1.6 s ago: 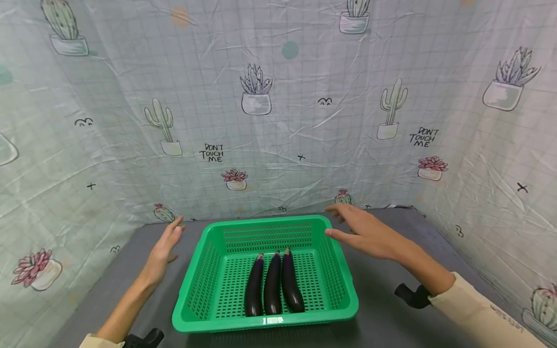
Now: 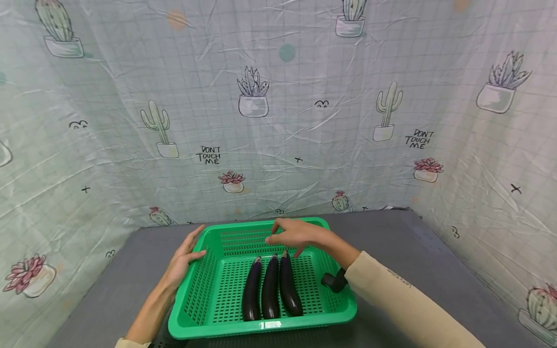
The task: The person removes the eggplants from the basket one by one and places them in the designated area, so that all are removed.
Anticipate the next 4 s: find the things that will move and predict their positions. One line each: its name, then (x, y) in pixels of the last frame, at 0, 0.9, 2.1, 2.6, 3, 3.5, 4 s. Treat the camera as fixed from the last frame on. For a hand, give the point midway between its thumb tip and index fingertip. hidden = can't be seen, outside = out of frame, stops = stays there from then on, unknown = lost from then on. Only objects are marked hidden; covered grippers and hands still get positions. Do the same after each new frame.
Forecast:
dark purple eggplant: (288, 287) (288, 287) (288, 288) (284, 285) (279, 273) (279, 255) (283, 245)
right hand: (267, 239) (269, 253) (273, 278) (268, 270) (264, 257) (264, 241) (270, 230)

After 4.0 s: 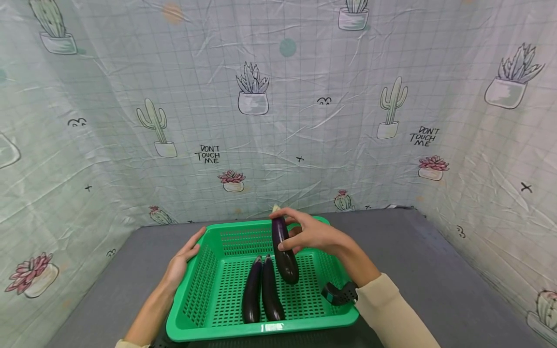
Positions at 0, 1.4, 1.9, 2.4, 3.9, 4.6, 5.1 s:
dark purple eggplant: (284, 248) (298, 243) (302, 242) (311, 235) (328, 228) (332, 226) (334, 226)
right hand: (271, 232) (287, 224) (291, 222) (302, 216) (319, 210) (324, 207) (326, 207)

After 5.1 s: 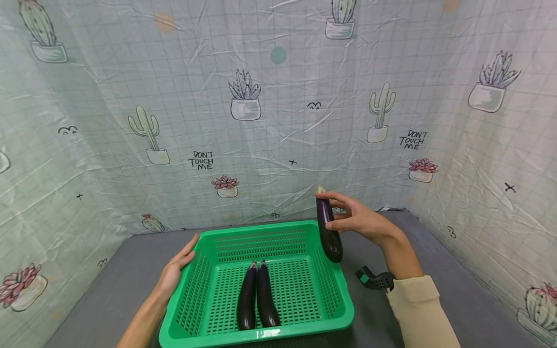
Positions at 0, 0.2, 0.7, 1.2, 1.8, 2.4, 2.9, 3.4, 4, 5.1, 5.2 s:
dark purple eggplant: (328, 229) (329, 229) (331, 229) (333, 229) (333, 227) (333, 227) (337, 229) (341, 229) (342, 229) (346, 227) (347, 227)
right hand: (320, 210) (321, 210) (323, 210) (324, 210) (325, 209) (325, 209) (328, 211) (332, 211) (332, 212) (338, 210) (338, 211)

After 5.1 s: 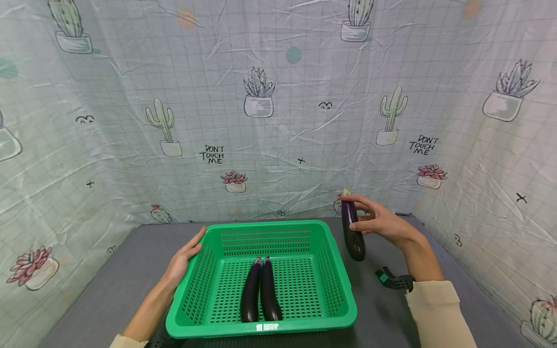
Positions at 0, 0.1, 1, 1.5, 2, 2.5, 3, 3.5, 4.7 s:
dark purple eggplant: (352, 229) (353, 229) (356, 231) (357, 232) (359, 233) (360, 235) (360, 237) stops
right hand: (345, 212) (345, 212) (349, 213) (349, 215) (351, 216) (352, 219) (352, 221) stops

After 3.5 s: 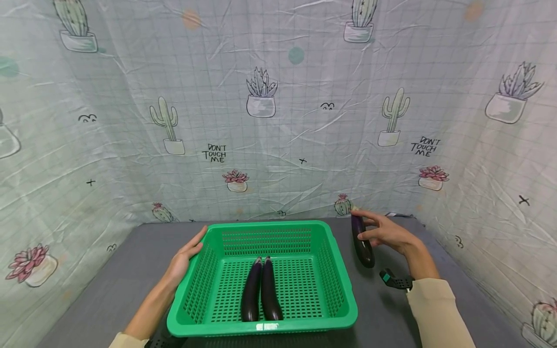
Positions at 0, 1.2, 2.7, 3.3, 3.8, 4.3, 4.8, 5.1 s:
right hand: (354, 224) (354, 226) (353, 233) stops

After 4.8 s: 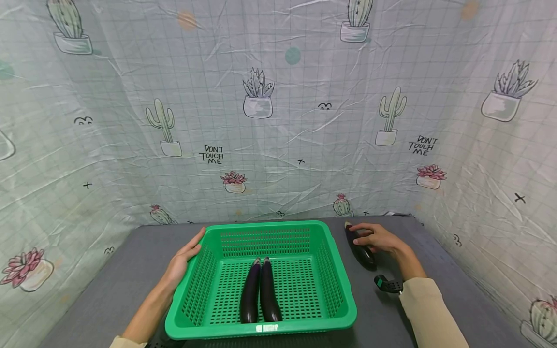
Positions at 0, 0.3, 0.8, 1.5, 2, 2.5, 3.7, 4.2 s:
right hand: (351, 236) (352, 236) (350, 236) (353, 230) (350, 219) (347, 213) (336, 210) (328, 211)

